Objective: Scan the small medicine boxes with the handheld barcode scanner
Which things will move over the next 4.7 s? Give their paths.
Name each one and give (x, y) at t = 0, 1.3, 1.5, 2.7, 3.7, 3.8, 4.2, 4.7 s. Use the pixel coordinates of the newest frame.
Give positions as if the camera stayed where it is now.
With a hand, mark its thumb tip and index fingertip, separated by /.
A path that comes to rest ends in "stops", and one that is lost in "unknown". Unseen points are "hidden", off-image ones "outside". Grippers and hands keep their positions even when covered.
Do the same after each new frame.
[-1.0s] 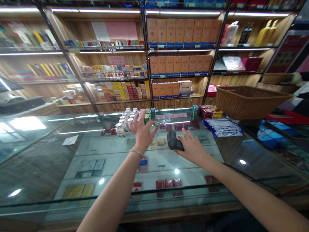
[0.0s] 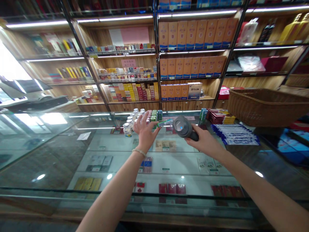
black handheld barcode scanner: (188, 131) (185, 141) (184, 141) (181, 147) (185, 146) stops
small green and blue box: (165, 123) (165, 123) (165, 123) (165, 122) (170, 123) (171, 124) (174, 127) (180, 125)
left hand: (159, 127)/(158, 125) (158, 127)/(157, 124) (158, 127)/(157, 124) (159, 126)/(158, 123) (163, 127)/(162, 124) (164, 128)/(163, 125) (169, 130)/(168, 127) (176, 134)/(171, 122)
right hand: (185, 139)/(184, 129) (181, 151)/(181, 139) (181, 151)/(183, 136) (180, 153)/(180, 140) (181, 132)/(184, 126) (181, 125)/(183, 126) (180, 121)/(178, 124) (185, 121)/(184, 119)

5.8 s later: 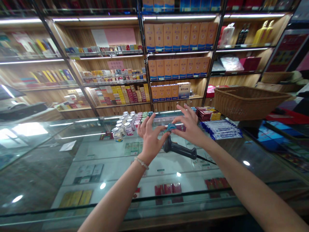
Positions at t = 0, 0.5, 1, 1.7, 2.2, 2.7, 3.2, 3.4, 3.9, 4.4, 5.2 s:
small green and blue box: (171, 128) (181, 124) (193, 121) (193, 118) (194, 115) stops
left hand: (168, 132)/(166, 129) (180, 128)/(178, 128) (193, 123)/(192, 123) (194, 118)/(193, 117) (194, 115)/(193, 115) (193, 114)/(193, 114) (193, 114)/(192, 114) (193, 113)/(192, 114) (193, 113)/(192, 113) (193, 113)/(192, 114) (194, 115)/(186, 105)
right hand: (171, 129)/(172, 125) (183, 124)/(184, 120) (196, 119)/(196, 117) (197, 115)/(196, 113) (198, 114)/(197, 110) (197, 113)/(196, 110) (197, 113)/(196, 109) (197, 114)/(196, 109) (197, 114)/(196, 109) (197, 114)/(196, 109) (196, 114)/(197, 106)

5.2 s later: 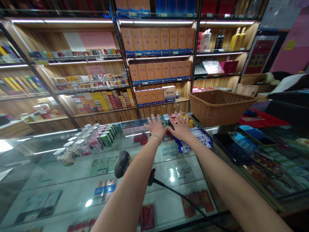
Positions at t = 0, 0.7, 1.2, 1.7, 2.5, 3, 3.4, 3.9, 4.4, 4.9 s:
left hand: (167, 126)/(158, 115) (160, 122)/(150, 110) (133, 126)/(125, 113) (113, 143)/(109, 128) (111, 155)/(109, 140) (105, 154)/(102, 140) (101, 154)/(97, 140) stops
right hand: (168, 126)/(169, 116) (162, 124)/(164, 113) (147, 126)/(148, 113) (137, 138)/(140, 123) (143, 144)/(144, 131) (137, 144)/(138, 132) (125, 141)/(126, 130) (117, 133)/(121, 125) (117, 133)/(118, 124) (118, 132)/(120, 128)

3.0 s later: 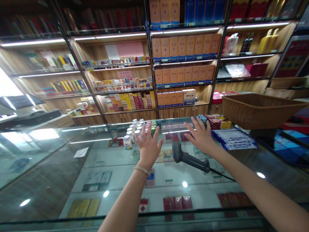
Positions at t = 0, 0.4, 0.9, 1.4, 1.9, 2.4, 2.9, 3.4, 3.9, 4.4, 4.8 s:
small green and blue box: (159, 124) (159, 124) (159, 124) (159, 124) (159, 125) (162, 127) (165, 131) (166, 130) (169, 132) (173, 135) (172, 135)
left hand: (162, 139)/(158, 128) (158, 139)/(154, 128) (157, 139)/(154, 128) (157, 139)/(153, 129) (157, 139)/(153, 128) (157, 139)/(153, 129) (159, 140)/(156, 130) (163, 140)/(159, 130) (170, 142)/(165, 133) (169, 141)/(167, 135) (168, 139)/(166, 134)
right hand: (187, 133)/(185, 124) (175, 131)/(173, 122) (163, 124)/(164, 119) (159, 125)/(159, 118) (159, 125)/(159, 121) (162, 127)/(161, 125) (164, 131)/(163, 129) (166, 125)/(169, 124) (171, 124)/(175, 126) (178, 127)/(180, 132) (178, 134)/(182, 131)

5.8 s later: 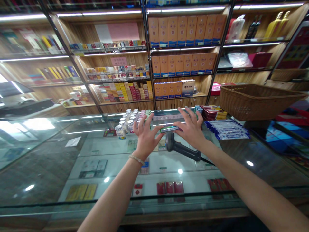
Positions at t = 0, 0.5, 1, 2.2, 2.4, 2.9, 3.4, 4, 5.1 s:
black handheld barcode scanner: (180, 148) (180, 148) (180, 148) (182, 130) (180, 130) (175, 144) stops
small green and blue box: (169, 129) (164, 126) (163, 126) (157, 123) stops
left hand: (163, 132)/(162, 128) (158, 130)/(157, 127) (157, 130)/(156, 127) (152, 128)/(150, 125) stops
right hand: (173, 129)/(174, 125) (171, 135)/(176, 117) (169, 156)/(176, 130) (182, 138)/(180, 132) (179, 142)/(176, 137) (175, 156)/(170, 148) (175, 156)/(172, 150) (175, 154)/(172, 142) (179, 148)/(176, 138)

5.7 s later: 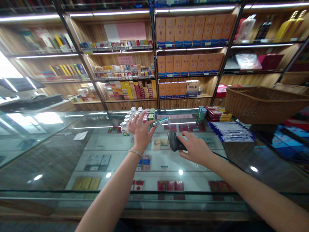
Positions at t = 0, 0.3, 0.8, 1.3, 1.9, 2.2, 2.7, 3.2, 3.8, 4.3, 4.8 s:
small green and blue box: (160, 122) (160, 122) (162, 122) (165, 123) (171, 123) (174, 131) (172, 128) (179, 126) (202, 121) (205, 123) (203, 119)
left hand: (155, 125)/(154, 122) (155, 125)/(154, 122) (157, 126)/(156, 122) (159, 127)/(158, 123) (168, 133)/(165, 124) (169, 134)/(169, 130) (170, 133)/(167, 131) (177, 131)/(174, 130) (200, 126)/(197, 127) (204, 128)/(202, 127) (202, 122)/(200, 122)
right hand: (181, 150)/(178, 139) (181, 149)/(179, 139) (177, 139)/(181, 127) (169, 123)/(171, 121) (174, 124)/(175, 118) (176, 131)/(174, 124) (175, 126)/(175, 121) (183, 123)/(182, 121) (206, 119)/(204, 116) (210, 122)/(207, 119) (210, 117)/(205, 114)

